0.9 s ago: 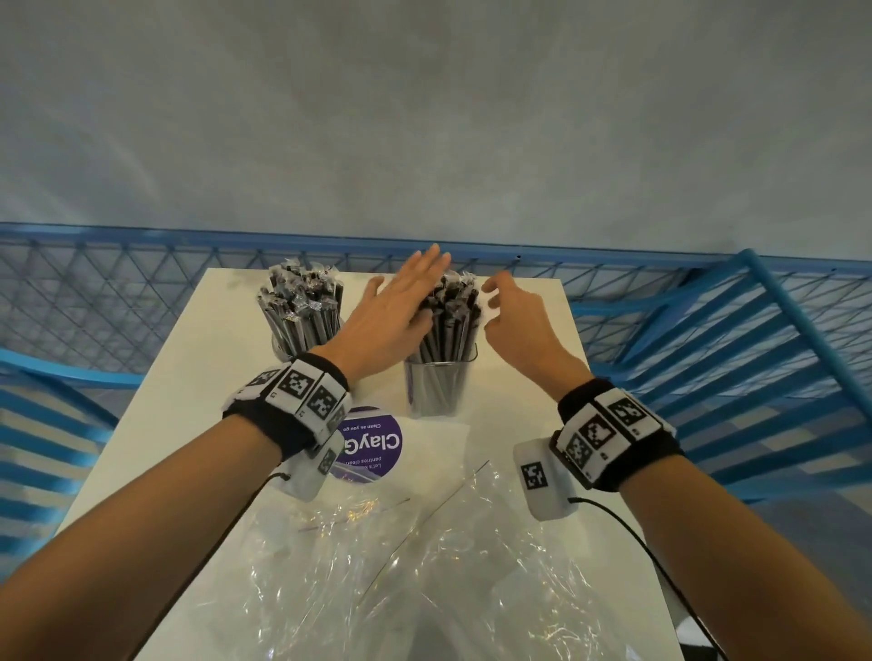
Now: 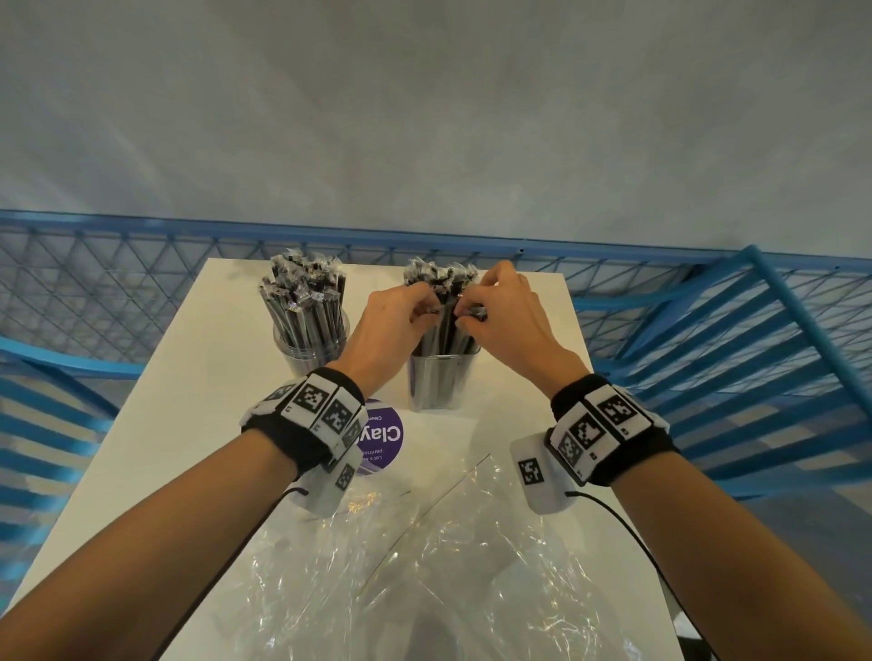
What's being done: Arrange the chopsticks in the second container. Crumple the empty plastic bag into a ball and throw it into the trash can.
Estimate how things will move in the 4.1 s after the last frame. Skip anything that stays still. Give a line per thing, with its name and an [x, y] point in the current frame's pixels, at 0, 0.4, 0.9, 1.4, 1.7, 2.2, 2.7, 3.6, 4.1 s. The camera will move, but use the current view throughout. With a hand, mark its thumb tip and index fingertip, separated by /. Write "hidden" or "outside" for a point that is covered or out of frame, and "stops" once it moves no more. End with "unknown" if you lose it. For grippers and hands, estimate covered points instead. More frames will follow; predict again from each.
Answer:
clear plastic bag: [429, 570] [429, 570] [429, 570] [429, 570] [414, 566] [412, 556] [346, 527] [339, 512] [355, 445]
left hand: [437, 312]/[440, 306] [438, 308]/[438, 301] [414, 305]/[426, 297] [434, 509]/[440, 500] [450, 588]/[455, 561] [560, 658]/[481, 483] [368, 551]/[353, 484] [237, 488]/[230, 481] [275, 507]/[280, 472]
right hand: [458, 315]/[457, 307] [467, 307]/[457, 290] [536, 323]/[515, 320] [502, 617]/[495, 492] [536, 633]/[506, 521] [521, 559]/[510, 586] [385, 590]/[358, 521] [302, 579]/[303, 522] [327, 528]/[420, 450]

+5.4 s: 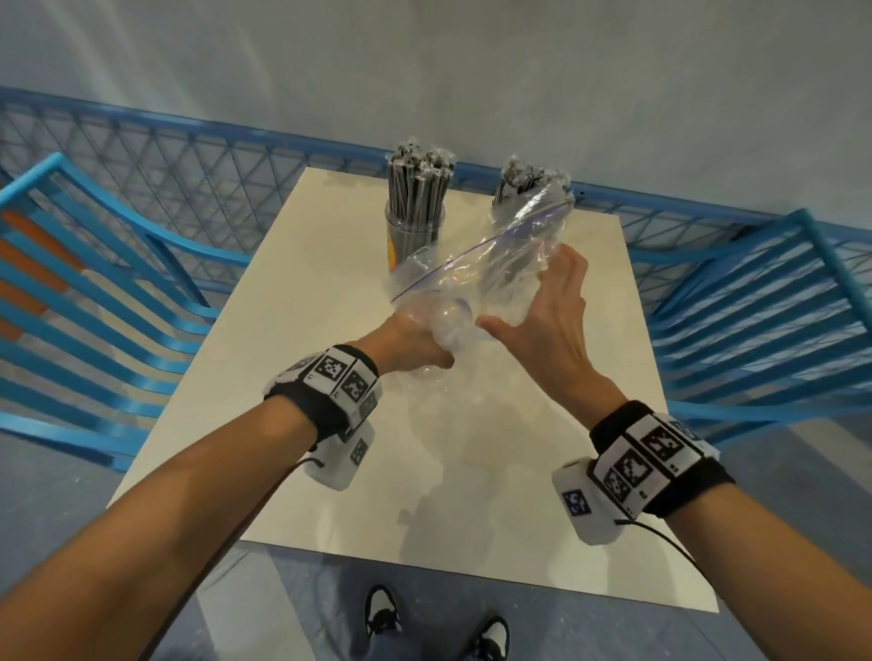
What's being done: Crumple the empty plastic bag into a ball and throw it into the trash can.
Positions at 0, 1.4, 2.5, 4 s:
clear plastic bag: [470, 293] [858, 425] [696, 566] [665, 559]
left hand: [455, 366]/[468, 320] [838, 432]/[834, 377] [683, 563]/[685, 554] [669, 559]/[666, 549]
right hand: [475, 316]/[533, 249] [869, 447]/outside [716, 606]/[720, 581] [677, 553]/[674, 542]

